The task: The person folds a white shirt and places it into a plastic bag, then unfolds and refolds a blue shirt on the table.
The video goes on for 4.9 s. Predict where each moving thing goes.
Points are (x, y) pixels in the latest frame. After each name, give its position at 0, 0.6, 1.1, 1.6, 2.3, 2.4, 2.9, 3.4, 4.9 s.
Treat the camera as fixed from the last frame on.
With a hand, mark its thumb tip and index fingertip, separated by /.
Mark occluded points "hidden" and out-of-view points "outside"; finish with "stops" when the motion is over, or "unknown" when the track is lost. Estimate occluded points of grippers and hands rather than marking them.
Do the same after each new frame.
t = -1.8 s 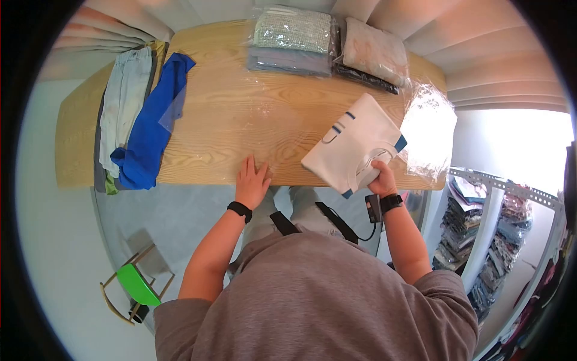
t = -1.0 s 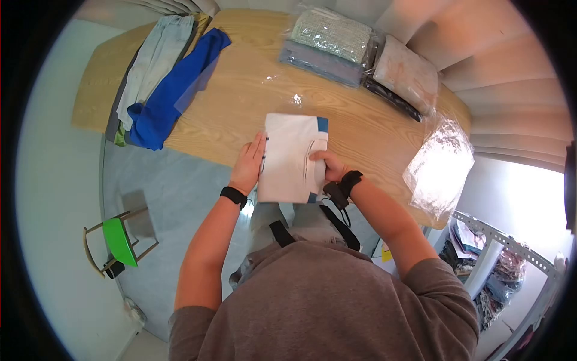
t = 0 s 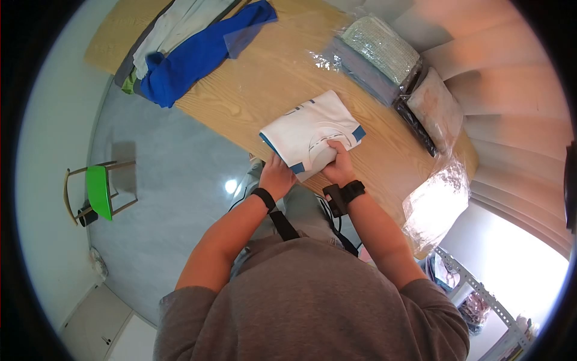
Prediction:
folded white shirt with blue trim: (313, 133) (317, 131) (312, 120) (301, 113) (275, 97) (274, 93) (271, 80) (270, 66) (311, 113)
clear plastic bag: (279, 86) (277, 88) (268, 82) (262, 81) (260, 76) (266, 81) (275, 89) (278, 90) (305, 140)
left hand: (297, 174)/(296, 153) (287, 177)/(276, 153) (287, 174)/(275, 154) (303, 195)/(308, 174) (307, 164)/(301, 146) (303, 178)/(303, 158) (292, 179)/(289, 157) (283, 179)/(287, 159) (259, 139)/(258, 144)
right hand: (330, 140)/(322, 135) (329, 140)/(325, 136) (323, 129)/(320, 125) (312, 124)/(307, 120) (287, 107)/(282, 106) (285, 103)/(280, 101) (278, 93)/(273, 91) (272, 77)/(269, 72) (344, 157)/(346, 162)

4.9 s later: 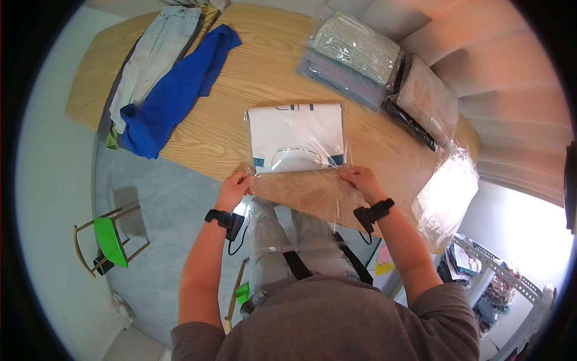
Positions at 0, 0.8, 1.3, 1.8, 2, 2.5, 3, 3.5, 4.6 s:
folded white shirt with blue trim: (297, 137) (306, 144) (305, 144) (305, 151) (305, 150) (303, 149) (304, 142) stops
clear plastic bag: (297, 167) (306, 171) (307, 169) (309, 152) (306, 149) (305, 148) (304, 141) stops
left hand: (249, 176)/(250, 181) (261, 192)/(267, 183) (257, 181)/(259, 182) (250, 165)/(257, 183) (251, 165)/(257, 182) (248, 164)/(255, 174) (304, 157)/(302, 129) (304, 156)/(300, 128) (290, 156)/(292, 131)
right hand: (341, 175)/(344, 180) (356, 186)/(348, 178) (359, 169)/(353, 168) (361, 160)/(353, 172) (358, 162)/(353, 171) (310, 161)/(312, 145) (308, 156)/(308, 131) (308, 153)/(307, 129) unknown

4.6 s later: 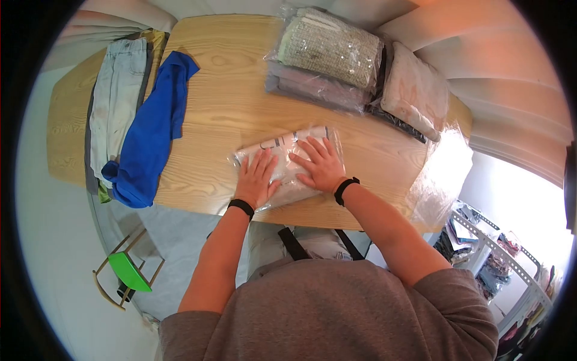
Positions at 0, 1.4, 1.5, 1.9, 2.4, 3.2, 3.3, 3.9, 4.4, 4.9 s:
folded white shirt with blue trim: (288, 168) (290, 165) (290, 165) (290, 168) (292, 179) (297, 183) (297, 207) (286, 184) (287, 183) (290, 186)
clear plastic bag: (288, 167) (290, 164) (290, 164) (290, 168) (293, 177) (297, 183) (297, 207) (286, 184) (287, 183) (290, 186)

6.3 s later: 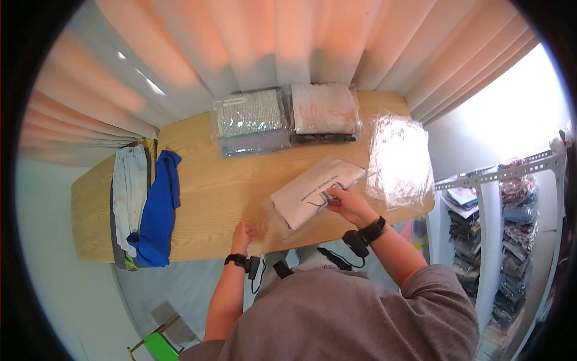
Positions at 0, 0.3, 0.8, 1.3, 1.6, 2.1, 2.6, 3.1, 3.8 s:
folded white shirt with blue trim: (316, 191) (334, 101) (324, 102) stops
clear plastic bag: (314, 193) (332, 101) (323, 102) stops
blue long-sleeved shirt: (160, 209) (160, 209) (160, 209) (160, 209) (161, 212) (163, 216) (216, 212) (227, 195) (248, 208)
left hand: (243, 220)/(250, 223) (229, 233)/(240, 236) (211, 245)/(219, 245) (161, 239)/(155, 242) (171, 245)/(162, 240) (157, 215)/(158, 210) (164, 198)/(172, 192) (157, 192)/(162, 182) (233, 212)/(235, 200)
right hand: (329, 190)/(326, 188) (350, 116)/(347, 113) (336, 113)/(333, 119) (316, 182)/(315, 185) (265, 193)/(265, 195) (224, 220)/(226, 216) (214, 252)/(211, 215) (254, 187)/(255, 179) (260, 213)/(255, 207)

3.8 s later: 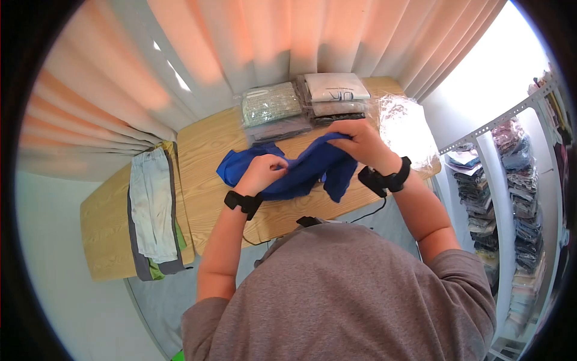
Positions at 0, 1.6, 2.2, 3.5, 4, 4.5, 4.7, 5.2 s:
blue long-sleeved shirt: (294, 171) (291, 190) (291, 202) (238, 195) (250, 189) (243, 197) stops
left hand: (283, 173)/(285, 161) (200, 233)/(204, 236) (242, 205)/(234, 192) (191, 126)/(183, 120) (208, 212)/(202, 202) (231, 242)/(222, 236) (202, 229)/(199, 229) (184, 196)/(179, 190)
right hand: (331, 141)/(326, 137) (366, 148)/(365, 151) (356, 167)/(357, 166) (319, 202)/(316, 202) (313, 177)/(312, 171) (280, 176)/(270, 165) (276, 175)/(270, 164) (272, 172)/(271, 164)

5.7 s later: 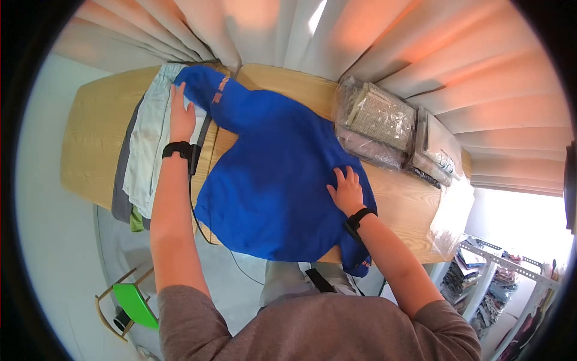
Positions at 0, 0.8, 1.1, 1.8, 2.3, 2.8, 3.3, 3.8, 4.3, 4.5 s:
blue long-sleeved shirt: (281, 179) (286, 185) (286, 184) (285, 192) (280, 197) (265, 182) (269, 168) (281, 167) (279, 172) (277, 171)
left hand: (188, 103)/(182, 84) (264, 263)/(263, 259) (277, 256)/(288, 250) (272, 260)/(276, 256) (256, 279)/(260, 275) (240, 254)/(249, 247) (296, 207)/(287, 197) (255, 184)/(249, 175) (277, 256)/(276, 234) (265, 255)/(271, 234)
right hand: (331, 188)/(337, 170) (381, 207)/(385, 201) (370, 232)/(368, 232) (371, 240)/(364, 241) (387, 210)/(380, 212) (318, 176)/(323, 164) (306, 220)/(307, 203) (365, 173)/(356, 168) (357, 183)/(357, 171) (355, 187)/(358, 172)

